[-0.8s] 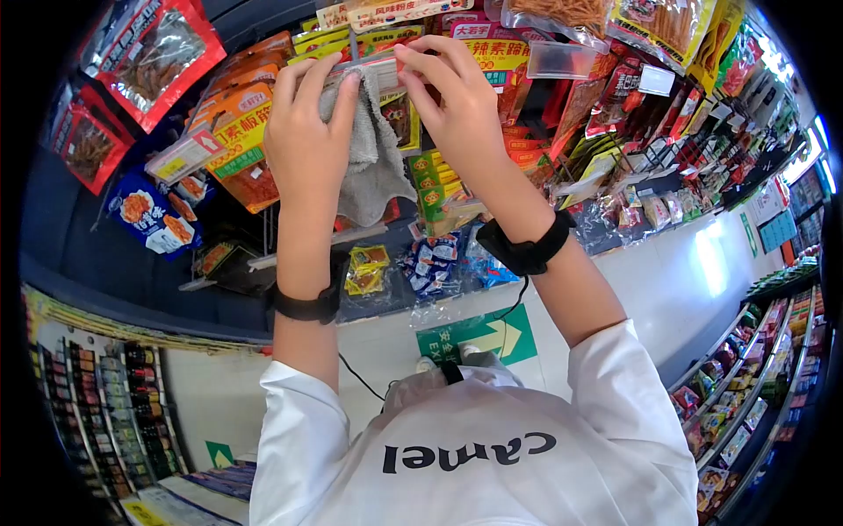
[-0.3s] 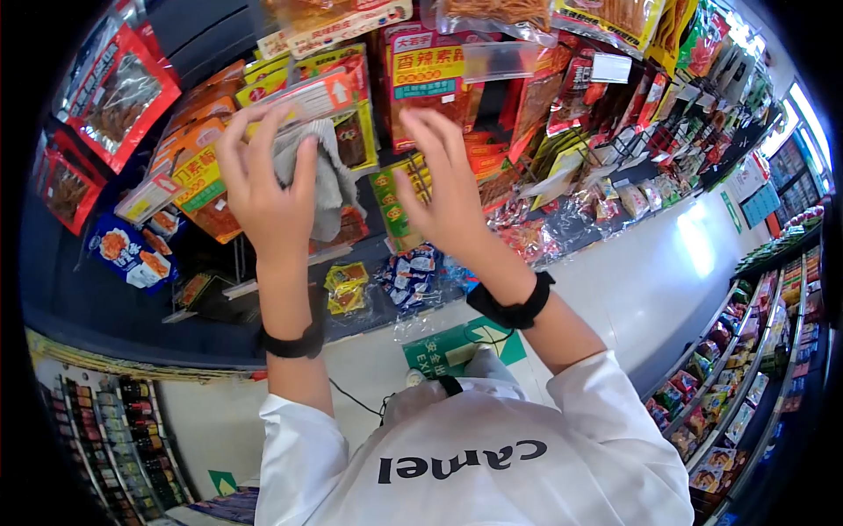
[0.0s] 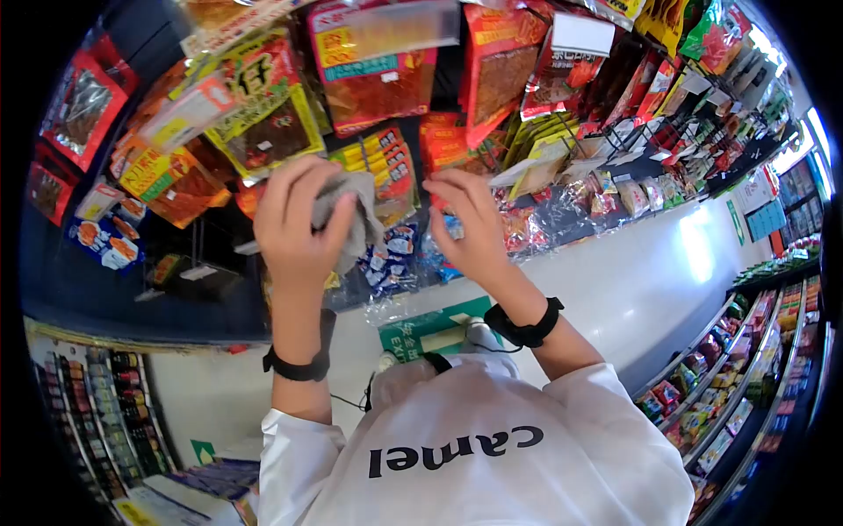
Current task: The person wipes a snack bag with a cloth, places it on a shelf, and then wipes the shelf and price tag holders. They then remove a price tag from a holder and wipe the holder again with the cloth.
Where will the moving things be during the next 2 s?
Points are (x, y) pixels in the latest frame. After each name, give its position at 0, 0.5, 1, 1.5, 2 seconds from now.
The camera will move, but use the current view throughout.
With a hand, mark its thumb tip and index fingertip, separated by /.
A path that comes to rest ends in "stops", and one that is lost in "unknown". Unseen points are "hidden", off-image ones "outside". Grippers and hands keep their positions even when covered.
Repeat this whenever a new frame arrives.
grey cleaning cloth: (348, 213) (512, 219) (517, 215) (528, 241) (529, 245)
red and white price tag: hidden (511, 173) (513, 174) (531, 215) (542, 229)
left hand: (347, 186)/(331, 166) (500, 201)/(495, 175) (509, 200)/(497, 169) (523, 224)/(519, 220) (524, 234)/(518, 229)
right hand: (436, 209)/(431, 179) (518, 169)/(515, 150) (526, 181)/(528, 173) (543, 230)/(541, 223) (547, 239)/(542, 221)

